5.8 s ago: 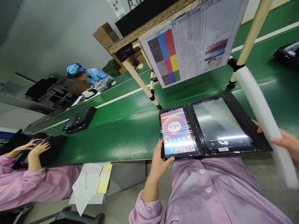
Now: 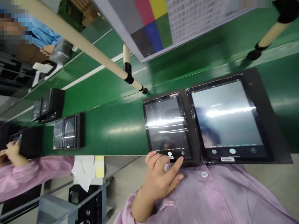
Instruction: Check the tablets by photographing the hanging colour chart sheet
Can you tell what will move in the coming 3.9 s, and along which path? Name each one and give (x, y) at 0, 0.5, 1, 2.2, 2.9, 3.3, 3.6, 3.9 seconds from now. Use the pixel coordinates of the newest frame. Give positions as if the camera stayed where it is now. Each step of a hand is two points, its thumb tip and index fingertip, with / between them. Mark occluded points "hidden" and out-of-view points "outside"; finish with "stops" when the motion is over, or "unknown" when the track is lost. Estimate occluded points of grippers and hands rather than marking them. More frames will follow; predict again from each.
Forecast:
black tablet: (167, 128) (167, 128) (163, 130) (184, 125) (200, 124) (206, 121) (204, 119) (200, 127)
left hand: (179, 172)/(181, 160) (170, 166)/(168, 151) (155, 158)/(143, 137) (136, 187)/(133, 153) (197, 173)/(122, 168) (199, 173)/(119, 183) (201, 170)/(125, 170) (197, 181)/(131, 156)

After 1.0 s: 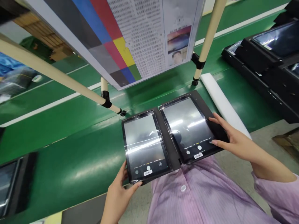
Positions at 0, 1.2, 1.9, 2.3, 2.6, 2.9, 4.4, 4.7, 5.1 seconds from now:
black tablet: (145, 146) (155, 123) (161, 115) (163, 112) (163, 111) (161, 115) (151, 145) (136, 152) (136, 152)
black tablet: (189, 128) (189, 128) (189, 128) (189, 128) (189, 128) (189, 128) (189, 128) (189, 128) (210, 127)
left hand: (140, 177)/(125, 160) (118, 191)/(115, 162) (173, 166)/(104, 175) (173, 166)/(102, 186) (176, 163)/(107, 177) (173, 172)/(113, 166) (118, 163)/(124, 152) (187, 161)/(178, 140) (205, 161)/(186, 136)
right hand: (210, 137)/(211, 113) (209, 151)/(199, 111) (229, 143)/(192, 136) (223, 136)/(183, 136) (221, 135)/(179, 135) (230, 142)/(178, 136) (220, 111)/(213, 100) (212, 113)/(206, 103) (230, 109)/(218, 102)

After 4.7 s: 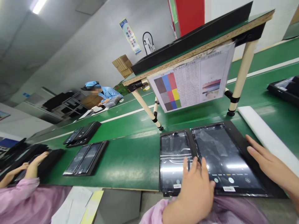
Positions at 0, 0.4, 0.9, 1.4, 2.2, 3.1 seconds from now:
black tablet: (223, 159) (246, 160) (209, 141) (197, 137) (197, 142) (226, 157)
left hand: (212, 182)/(205, 159) (232, 188)/(214, 160) (194, 186)/(164, 153) (195, 173)/(156, 158) (176, 181)/(159, 157) (192, 155)/(189, 144)
right hand: (245, 143)/(241, 134) (265, 143)/(253, 134) (254, 162)/(236, 127) (249, 145)/(212, 152) (247, 146)/(211, 153) unknown

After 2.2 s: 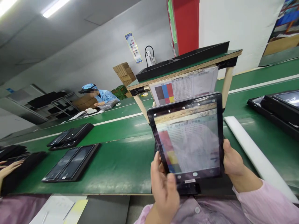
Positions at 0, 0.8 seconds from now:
black tablet: (188, 139) (212, 156)
left hand: (169, 173)/(155, 153) (184, 153)/(182, 145)

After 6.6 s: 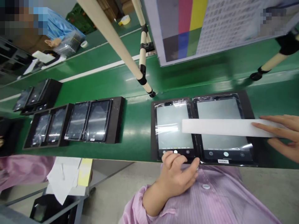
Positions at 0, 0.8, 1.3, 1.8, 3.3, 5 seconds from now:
white foam strip: (234, 127) (290, 146) outside outside stops
black tablet: (174, 128) (174, 128) (174, 128) (174, 128) (193, 139) (202, 140)
left hand: (195, 170)/(198, 160) (229, 165)/(233, 155) (192, 165)/(199, 156) (184, 163)/(186, 151) (150, 181)/(151, 147) unknown
right hand: (268, 133)/(254, 126) outside unknown

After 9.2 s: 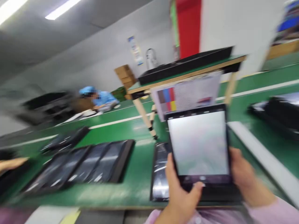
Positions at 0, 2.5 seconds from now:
black tablet: (199, 146) (179, 142)
left hand: (195, 179)/(168, 156) (190, 174)/(157, 158)

